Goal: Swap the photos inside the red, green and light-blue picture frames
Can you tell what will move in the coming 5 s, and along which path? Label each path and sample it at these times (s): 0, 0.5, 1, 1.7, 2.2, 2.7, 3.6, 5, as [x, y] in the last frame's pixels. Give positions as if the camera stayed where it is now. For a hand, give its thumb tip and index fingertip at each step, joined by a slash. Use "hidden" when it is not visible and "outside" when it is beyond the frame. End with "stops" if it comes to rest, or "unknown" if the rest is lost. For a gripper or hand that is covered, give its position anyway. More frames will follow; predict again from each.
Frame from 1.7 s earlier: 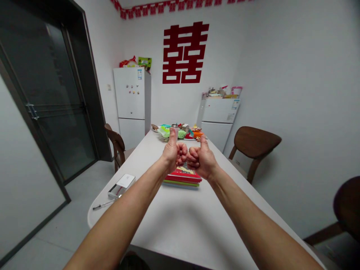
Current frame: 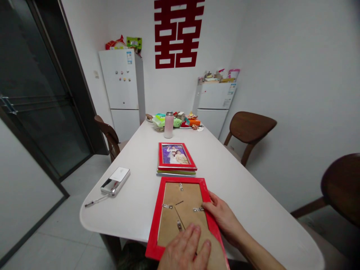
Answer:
red picture frame: [183, 219] [184, 216] [183, 212] [181, 211] [180, 211] [185, 212] [198, 213] [205, 219]
brown backing board with clips: [183, 218] [185, 213] [182, 210] [178, 206] [177, 209] [183, 210] [181, 205] [143, 203]
photo of couple in red dress and dark suit: hidden hidden hidden hidden hidden hidden [199, 187] [196, 206]
left hand: [202, 257]/[208, 242] [203, 253]/[206, 237] [210, 255]/[210, 236] [177, 261]/[171, 223] [177, 263]/[170, 232] [177, 263]/[171, 234] [167, 201]/[164, 190] [211, 243]/[214, 207]
right hand: [202, 201]/[194, 188] [203, 207]/[197, 195] [199, 200]/[195, 197] [178, 212]/[175, 210] [169, 193]/[168, 196] [179, 184]/[176, 182] [191, 210]/[185, 195] [214, 194]/[216, 178]

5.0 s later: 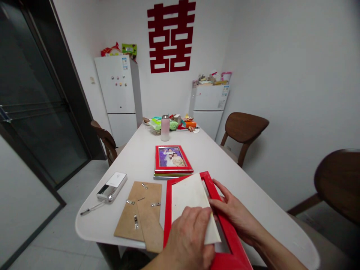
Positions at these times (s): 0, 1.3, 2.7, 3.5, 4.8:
red picture frame: [201, 221] [195, 214] stops
brown backing board with clips: [142, 211] [142, 211] [142, 211] [142, 211] [178, 212]
photo of couple in red dress and dark suit: [192, 208] [168, 211] [204, 215] [198, 211] [200, 195]
left hand: [207, 246]/[209, 209] [152, 224]/[152, 208] [184, 240]/[178, 210] [189, 256]/[187, 224] [182, 256]/[178, 220]
right hand: [209, 196]/[211, 179] [194, 203]/[192, 192] [211, 196]/[206, 185] [203, 194]/[205, 192] [208, 247]/[192, 223]

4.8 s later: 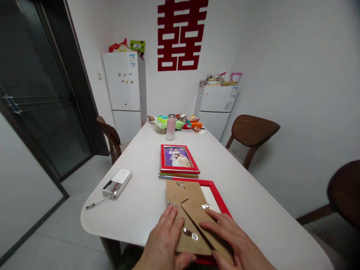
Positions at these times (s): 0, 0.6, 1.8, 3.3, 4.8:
red picture frame: [202, 216] [202, 216] [210, 216] [205, 215] [205, 218]
brown backing board with clips: [190, 214] [206, 212] [210, 214] [206, 211] [204, 218]
left hand: [189, 258]/[185, 221] [209, 254]/[200, 225] outside/[197, 225] outside/[196, 229] outside/[196, 233]
right hand: [217, 252]/[200, 226] [228, 249]/[214, 225] [221, 215]/[214, 212] [211, 248]/[199, 236] [190, 199]/[185, 200]

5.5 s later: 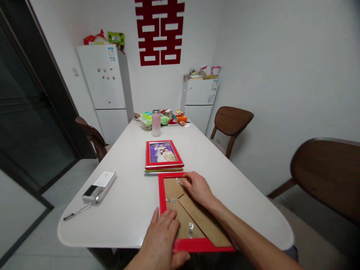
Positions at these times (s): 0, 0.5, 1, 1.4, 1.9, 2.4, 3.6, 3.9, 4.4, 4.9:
red picture frame: [189, 210] [194, 204] [228, 196] [229, 182] [221, 175] stops
brown backing board with clips: [188, 208] [193, 204] [227, 196] hidden hidden hidden hidden hidden hidden hidden
photo of couple in red dress and dark suit: hidden hidden hidden [231, 181] [221, 174] stops
red picture frame: [163, 154] [163, 154] [163, 154] [163, 154] [163, 154] [162, 154] [171, 215] [172, 214] [172, 214] [169, 212]
left hand: [190, 262]/[183, 226] [195, 246]/[200, 230] [230, 229]/[223, 203] [221, 180]/[219, 175] [194, 178]/[193, 176] [156, 168]/[157, 167] [194, 249]/[195, 232] [195, 249]/[195, 233] [196, 251]/[196, 233] [159, 258]/[158, 226]
right hand: [185, 179]/[183, 180] [246, 217]/[234, 203] [251, 214]/[250, 191] [227, 204]/[214, 183] [215, 200]/[206, 184] [164, 171]/[160, 161] [188, 205]/[187, 186] [191, 207]/[185, 193] [186, 197]/[182, 193] [167, 224]/[163, 221]

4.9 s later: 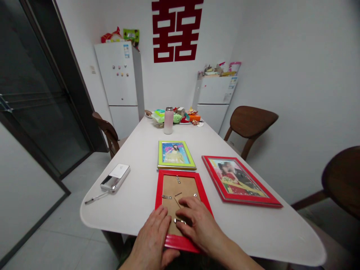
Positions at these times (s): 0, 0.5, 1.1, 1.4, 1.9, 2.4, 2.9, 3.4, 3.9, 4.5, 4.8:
red picture frame: [183, 208] [182, 208] [184, 211] [186, 209] [185, 207] [191, 212] [192, 208] [194, 208] [198, 210] [196, 209] [195, 207]
brown backing board with clips: [182, 204] [181, 206] [183, 209] [185, 208] [183, 204] [186, 201] [140, 200] [141, 201] [133, 193] stops
purple wedding photo with beige back: hidden hidden hidden hidden hidden hidden [191, 205] [191, 205] [190, 198] [159, 203] [161, 203]
left hand: [172, 249]/[172, 219] [175, 251]/[172, 224] [177, 255]/[173, 225] [177, 251]/[175, 223] [176, 250]/[174, 220] [172, 220]/[168, 196] [133, 198]/[135, 189] [128, 199]/[125, 186] [211, 238]/[197, 191] [138, 213]/[137, 192] [140, 217]/[145, 199]
right hand: [181, 219]/[177, 215] [172, 206]/[169, 202] [178, 183]/[177, 183] [180, 181]/[177, 178] [190, 213]/[188, 198] [195, 209]/[189, 191] [204, 200]/[203, 188] [210, 197]/[210, 179] [207, 189]/[214, 171] [212, 196]/[212, 185] [210, 197]/[209, 190]

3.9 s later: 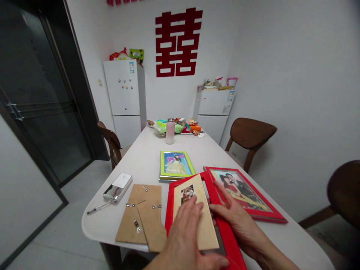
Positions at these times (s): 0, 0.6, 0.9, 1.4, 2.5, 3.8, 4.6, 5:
brown backing board with clips: [142, 214] [142, 214] [142, 214] [142, 214] [142, 214] [142, 214] [149, 214] [194, 219]
purple wedding photo with beige back: [193, 210] [161, 215] [163, 215] [164, 216] [180, 199] [197, 220] stops
left hand: [214, 253]/[200, 203] [141, 224]/[140, 203] [143, 229]/[148, 211] [143, 228]/[148, 213] [172, 206]/[173, 194] [177, 260]/[176, 224] [140, 248]/[140, 217] [190, 264]/[186, 225]
right hand: [209, 201]/[216, 183] [215, 209]/[214, 198] [213, 210]/[212, 202] [198, 211]/[194, 202] [193, 197]/[187, 194] [200, 201]/[203, 199] [163, 237]/[158, 211] [215, 243]/[203, 222]

